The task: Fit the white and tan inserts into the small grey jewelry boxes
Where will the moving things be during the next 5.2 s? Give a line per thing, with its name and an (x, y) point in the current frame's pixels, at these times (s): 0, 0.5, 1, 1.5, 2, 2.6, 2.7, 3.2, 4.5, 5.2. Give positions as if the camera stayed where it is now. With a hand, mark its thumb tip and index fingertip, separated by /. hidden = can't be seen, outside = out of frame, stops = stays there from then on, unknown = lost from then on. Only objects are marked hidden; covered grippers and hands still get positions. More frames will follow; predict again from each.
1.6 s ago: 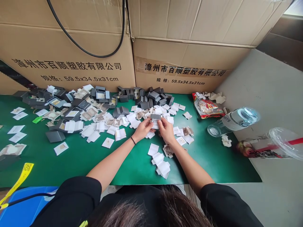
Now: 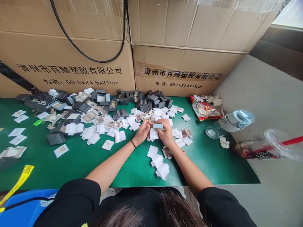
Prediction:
small grey jewelry box: (158, 126) (155, 125) (155, 127) (152, 124) (148, 113) (139, 115) stops
small grey jewelry box: (121, 114) (121, 114) (121, 114) (121, 114) (121, 114) (121, 114) (121, 114) (107, 112) (138, 129) (127, 122)
left hand: (150, 125)/(153, 124) (155, 134)/(160, 128) (156, 136)/(161, 131) (151, 129)/(156, 124) (151, 120)/(153, 114) (140, 107)/(139, 101) (137, 106)/(136, 102) (126, 109)/(123, 106) (134, 119)/(141, 121) (124, 116)/(136, 117)
right hand: (156, 126)/(155, 125) (154, 128)/(155, 129) (153, 131)/(153, 130) (150, 130)/(151, 119) (161, 125)/(157, 117) (160, 125)/(159, 122) (160, 125)/(159, 122) (160, 126)/(158, 121) (149, 130)/(148, 127) (159, 122)/(159, 114)

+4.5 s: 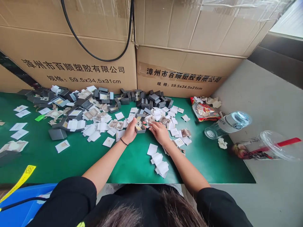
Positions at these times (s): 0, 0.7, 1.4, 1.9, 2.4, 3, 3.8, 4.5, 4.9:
small grey jewelry box: (140, 125) (131, 118) (127, 119) (134, 121) (141, 124) (142, 123) (146, 126) (144, 125) (141, 126)
white folded insert: hidden hidden hidden (148, 133) (152, 127) (149, 129) (146, 127) stops
left hand: (136, 117)/(143, 120) (126, 114)/(137, 116) (125, 115)/(135, 115) (133, 116)/(143, 119) (136, 117)/(146, 118) (136, 117)/(145, 117) (144, 123)/(146, 121) stops
right hand: (150, 128)/(149, 125) (160, 120)/(160, 113) (145, 148)/(143, 137) (151, 132)/(148, 131) (155, 126)/(154, 124) (153, 128)/(151, 125) (149, 128)/(146, 125) (150, 127)/(150, 125) (150, 127)/(150, 129)

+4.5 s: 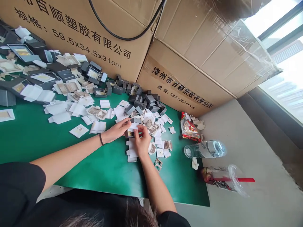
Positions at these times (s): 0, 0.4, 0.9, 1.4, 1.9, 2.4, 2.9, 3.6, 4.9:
left hand: (130, 123)/(133, 119) (132, 123)/(134, 120) (132, 126)/(134, 121) (132, 131)/(135, 122) (131, 126)/(134, 122) (132, 125)/(133, 120) (131, 125)/(133, 120) (131, 123)/(131, 121) (132, 128)/(135, 123)
right hand: (137, 130)/(137, 127) (136, 130)/(136, 131) (136, 130)/(136, 131) (132, 132)/(133, 132) (134, 131)/(131, 129) (131, 133)/(127, 130) (132, 132)/(129, 129) (123, 137)/(126, 130) (129, 132)/(131, 125)

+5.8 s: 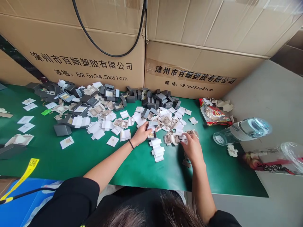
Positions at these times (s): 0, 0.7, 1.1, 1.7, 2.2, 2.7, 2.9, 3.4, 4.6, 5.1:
white folded insert: (151, 128) (149, 127) (150, 128) (149, 127) (150, 129) (154, 132) stops
white and tan insert: (183, 137) (168, 124) (159, 125) (156, 124) (159, 124) (156, 127) stops
left hand: (153, 129)/(153, 125) (151, 123)/(151, 122) (152, 125)/(152, 123) (150, 123)/(151, 122) (152, 124)/(152, 121) (154, 126)/(156, 125) (155, 127)/(157, 126) (155, 127)/(157, 127) (153, 126)/(152, 131) (153, 126)/(153, 130)
right hand: (182, 141)/(182, 133) (170, 122)/(169, 123) (163, 125)/(161, 124) (160, 127)/(157, 127) (162, 128)/(161, 120) (162, 128)/(157, 125) (161, 129)/(157, 126) stops

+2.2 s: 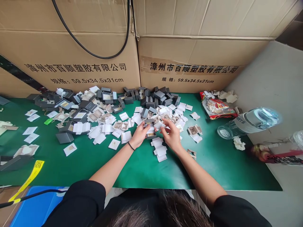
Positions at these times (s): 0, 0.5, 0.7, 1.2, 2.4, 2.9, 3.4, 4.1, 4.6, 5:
white folded insert: (151, 129) (155, 132) (155, 133) (156, 134) (155, 133) (155, 133) (152, 133) (148, 130) stops
left hand: (152, 124)/(152, 121) (154, 126)/(156, 125) (154, 127)/(157, 125) (155, 127)/(158, 127) (153, 126)/(153, 132) (153, 126)/(154, 130) (153, 127)/(157, 123) stops
right hand: (162, 127)/(161, 120) (162, 128)/(157, 125) (161, 129)/(157, 126) (160, 129)/(156, 127) (160, 129)/(155, 126) (160, 129)/(154, 126) (159, 130)/(152, 123) (167, 125)/(165, 119) (168, 125)/(165, 117) (168, 124)/(164, 117)

